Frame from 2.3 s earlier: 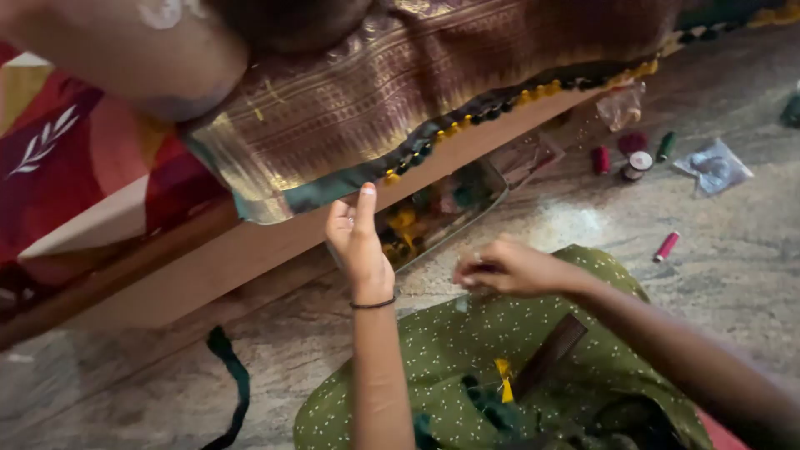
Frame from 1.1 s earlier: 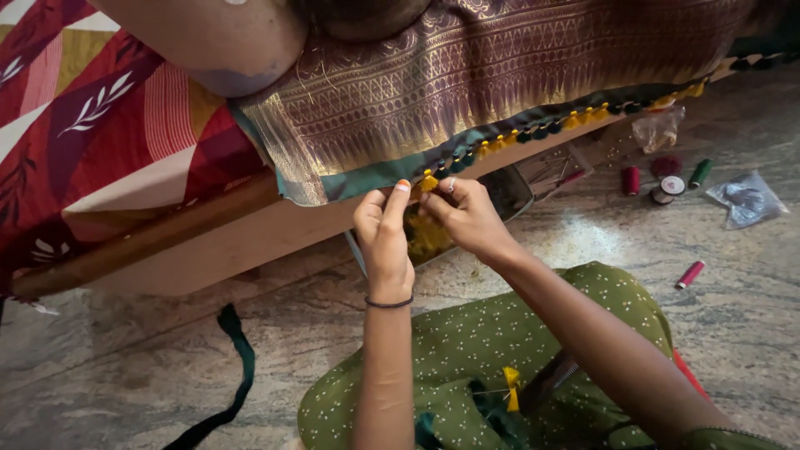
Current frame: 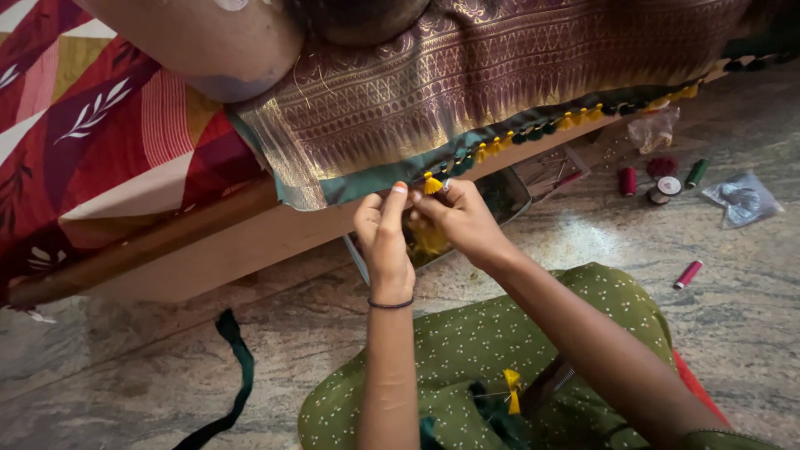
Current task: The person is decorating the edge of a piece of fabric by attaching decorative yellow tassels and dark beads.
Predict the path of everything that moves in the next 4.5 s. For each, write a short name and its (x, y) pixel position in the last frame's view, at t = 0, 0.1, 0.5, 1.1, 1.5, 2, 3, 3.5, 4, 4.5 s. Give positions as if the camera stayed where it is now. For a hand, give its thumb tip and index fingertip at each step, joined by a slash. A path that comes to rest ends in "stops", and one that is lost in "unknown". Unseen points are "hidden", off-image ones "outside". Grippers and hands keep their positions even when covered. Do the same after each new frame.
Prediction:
yellow tassel thread bundle: (428, 235) (428, 234) (438, 252) (420, 225) (434, 235) (416, 232) (415, 213) (402, 96) (431, 100) (403, 222)
left hand: (399, 186)/(406, 198) (394, 183)/(403, 194) (397, 182)/(406, 195) (404, 178)/(413, 182) (419, 191)/(410, 160) (401, 183)/(409, 180) (386, 183)/(411, 171) (396, 183)/(415, 170) (406, 186)/(399, 161) (394, 194)/(374, 196)
right hand: (415, 196)/(412, 207) (416, 197)/(415, 213) (420, 212)/(412, 203) (415, 164)/(418, 152) (424, 172)/(423, 163) (396, 151)/(391, 139) (402, 21)/(397, 25) unknown

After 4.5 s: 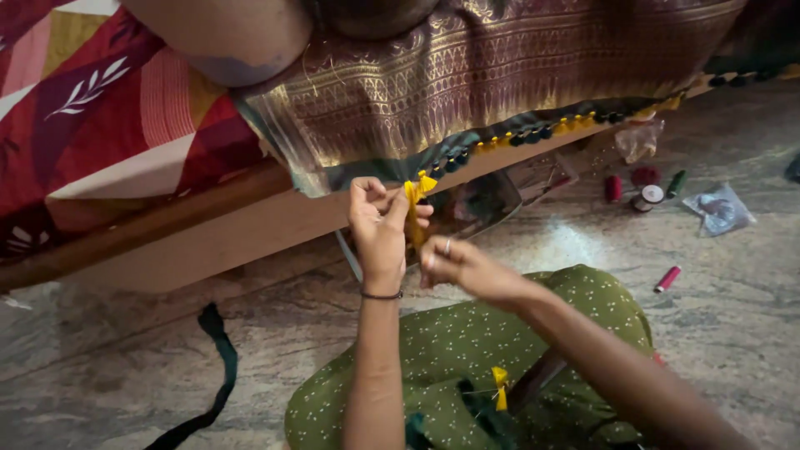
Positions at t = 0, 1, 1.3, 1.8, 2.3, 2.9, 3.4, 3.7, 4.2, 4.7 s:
yellow tassel thread bundle: (415, 215) (413, 223) (418, 210) (431, 218) (428, 217) (402, 181) (422, 216) (417, 210) (415, 203) (416, 224)
dark brown comb: (535, 379) (535, 379) (535, 379) (535, 379) (535, 379) (516, 354) (431, 196) (455, 212) (461, 188) (482, 265)
left hand: (404, 188)/(385, 190) (404, 178)/(415, 184) (414, 184)/(413, 186) (421, 199)/(420, 196) (418, 169)/(425, 182) (383, 137)/(396, 141) (415, 172)/(423, 178) (405, 167)/(415, 171) (416, 168)/(419, 193) (409, 172)/(426, 184)
right hand: (424, 262)/(425, 273) (416, 194)/(406, 198) (466, 141)/(455, 146) (417, 169)/(420, 187) (433, 193)/(421, 193) (542, 341)/(535, 336) (488, 185)/(458, 168) (494, 212)/(479, 195) (470, 180)/(458, 177) (491, 279)/(485, 268)

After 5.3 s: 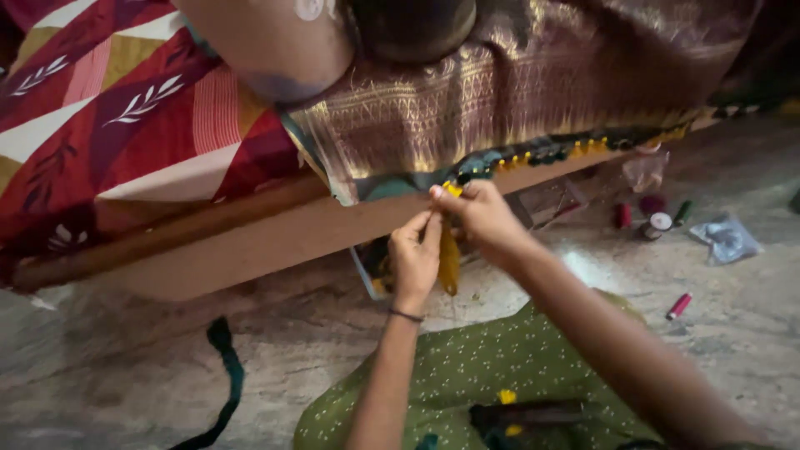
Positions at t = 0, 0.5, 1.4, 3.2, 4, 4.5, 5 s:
yellow tassel thread bundle: (449, 252) (425, 234) (436, 216) (444, 218) (441, 225) (435, 227) (433, 221)
left hand: (437, 213)/(442, 216) (431, 192)/(439, 198) (433, 193)/(436, 195) (431, 192)/(425, 190) stops
right hand: (438, 194)/(436, 211) (438, 205)/(424, 210) (454, 164)/(451, 156) (682, 428)/(677, 438) (714, 407)/(691, 425) (779, 322)/(739, 329) (665, 354)/(655, 361)

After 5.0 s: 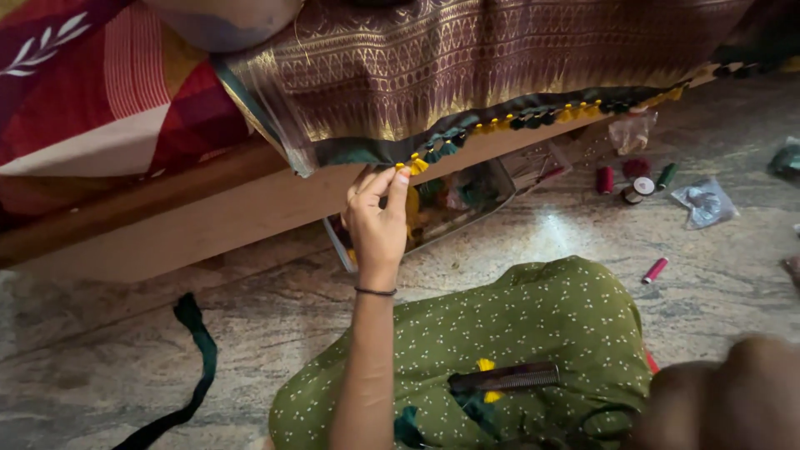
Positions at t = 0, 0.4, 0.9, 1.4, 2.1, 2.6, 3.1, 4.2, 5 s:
yellow tassel thread bundle: (410, 202) (418, 213) (414, 213) (406, 209) (431, 215) (426, 212) (421, 209) (420, 214) (433, 206)
left hand: (405, 173)/(400, 171) (410, 184)/(421, 180) (410, 181)/(415, 182) (413, 183)/(412, 180) (417, 188)/(423, 183) (407, 192)/(401, 184) (412, 186)/(417, 187) (407, 183)/(412, 183) (422, 176)/(419, 184)
right hand: (661, 394)/(647, 394) (423, 174)/(427, 171) (433, 158)/(431, 159) (389, 160)/(394, 153) (440, 189)/(440, 181) (379, 176)/(382, 167) (424, 189)/(420, 178) (420, 186)/(416, 177) (440, 163)/(440, 159)

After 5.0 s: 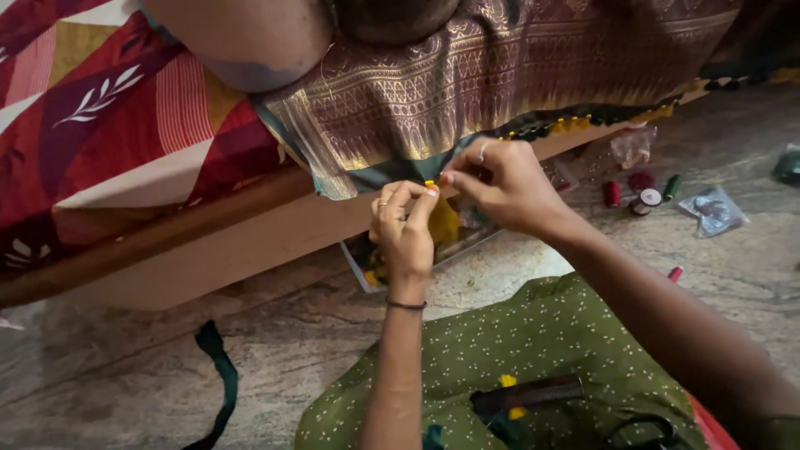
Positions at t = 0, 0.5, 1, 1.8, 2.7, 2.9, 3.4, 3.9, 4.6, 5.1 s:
left hand: (431, 191)/(429, 198) (435, 190)/(426, 193) (419, 184)/(416, 180) (426, 189)/(419, 184) (407, 189)/(406, 195) (402, 188)/(401, 195) (420, 186)/(421, 183) (416, 187)/(410, 183) (413, 186)/(414, 189) (406, 185)/(402, 190)
right hand: (448, 178)/(448, 174) (440, 176)/(439, 180) (445, 184)/(445, 185) (434, 191)/(431, 174) (441, 188)/(439, 191) (445, 188)/(442, 190) (442, 188)/(442, 191) (434, 184)/(430, 172) (429, 196)/(423, 173) (453, 172)/(455, 169)

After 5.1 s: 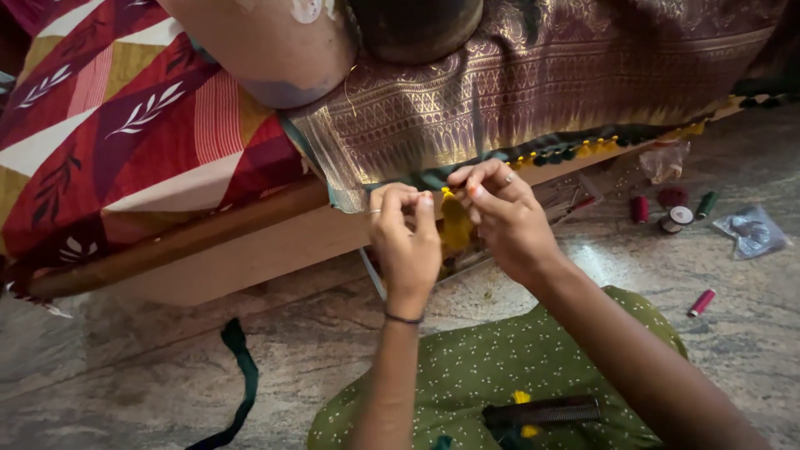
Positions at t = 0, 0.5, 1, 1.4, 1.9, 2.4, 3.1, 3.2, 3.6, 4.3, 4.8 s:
yellow tassel thread bundle: (454, 222) (456, 231) (468, 231) (481, 230) (463, 227) (468, 233) (472, 236) (472, 237) (471, 232) (475, 233) (466, 241)
large black-handled scissors: hidden hidden outside outside outside (659, 308) (630, 273) (626, 274) (628, 278) (671, 243) (645, 211)
left hand: (426, 196)/(422, 200) (455, 190)/(458, 206) (443, 211)/(453, 205) (479, 191)/(447, 208) (441, 209)/(438, 215) (433, 215)/(436, 214) (438, 219)/(439, 222) (437, 218)/(439, 221) (440, 210)/(440, 204) (467, 196)/(479, 199) (460, 213)/(473, 213)
right hand: (473, 185)/(475, 182) (470, 172)/(468, 175) (489, 233)/(487, 224) outside outside (610, 335)/(616, 346) (588, 319)/(610, 331) (588, 320)/(606, 332) (602, 326)/(612, 335) (653, 291)/(659, 278) (663, 264)/(667, 231)

